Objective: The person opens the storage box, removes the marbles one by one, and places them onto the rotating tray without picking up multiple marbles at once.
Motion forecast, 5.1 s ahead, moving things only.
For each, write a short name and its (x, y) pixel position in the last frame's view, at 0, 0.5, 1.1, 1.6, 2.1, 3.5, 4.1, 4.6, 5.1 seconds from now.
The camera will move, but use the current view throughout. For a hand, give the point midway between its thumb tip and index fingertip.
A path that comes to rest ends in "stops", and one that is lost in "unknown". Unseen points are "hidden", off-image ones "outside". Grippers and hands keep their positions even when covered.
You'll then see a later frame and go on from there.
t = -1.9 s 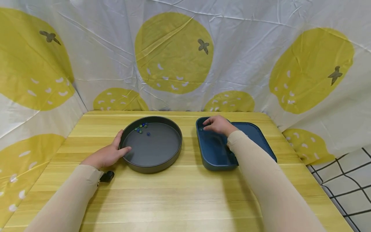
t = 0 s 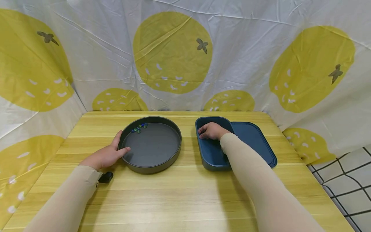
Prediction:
green glass marble: hidden hidden hidden hidden (196, 119) (154, 123) (153, 132) (138, 140) (138, 140)
right hand: (203, 136) (203, 136) (203, 136) (203, 127) (201, 119) (165, 122) (163, 124) (185, 115) (207, 119)

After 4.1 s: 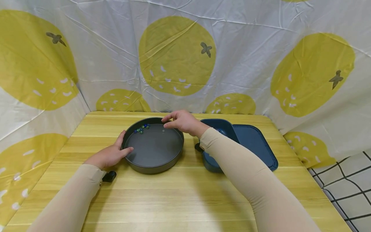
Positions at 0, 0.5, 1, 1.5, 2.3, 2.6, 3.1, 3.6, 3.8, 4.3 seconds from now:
green glass marble: (163, 130) (150, 137) (150, 137) (150, 137) hidden hidden hidden hidden hidden hidden
right hand: (166, 124) (188, 116) (209, 121) (210, 125) (206, 137) (205, 138) (205, 139) (205, 139) (205, 139) (207, 135)

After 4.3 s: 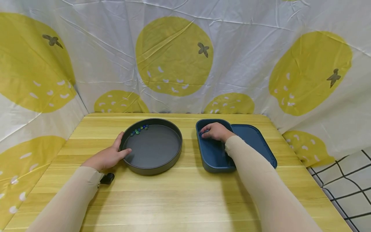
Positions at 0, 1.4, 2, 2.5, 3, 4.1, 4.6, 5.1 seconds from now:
blue glass marble: hidden (192, 118) (179, 117) (169, 118) (164, 120) (163, 121) (162, 122) (158, 145)
right hand: (205, 135) (195, 119) (183, 118) (172, 119) (167, 122) stops

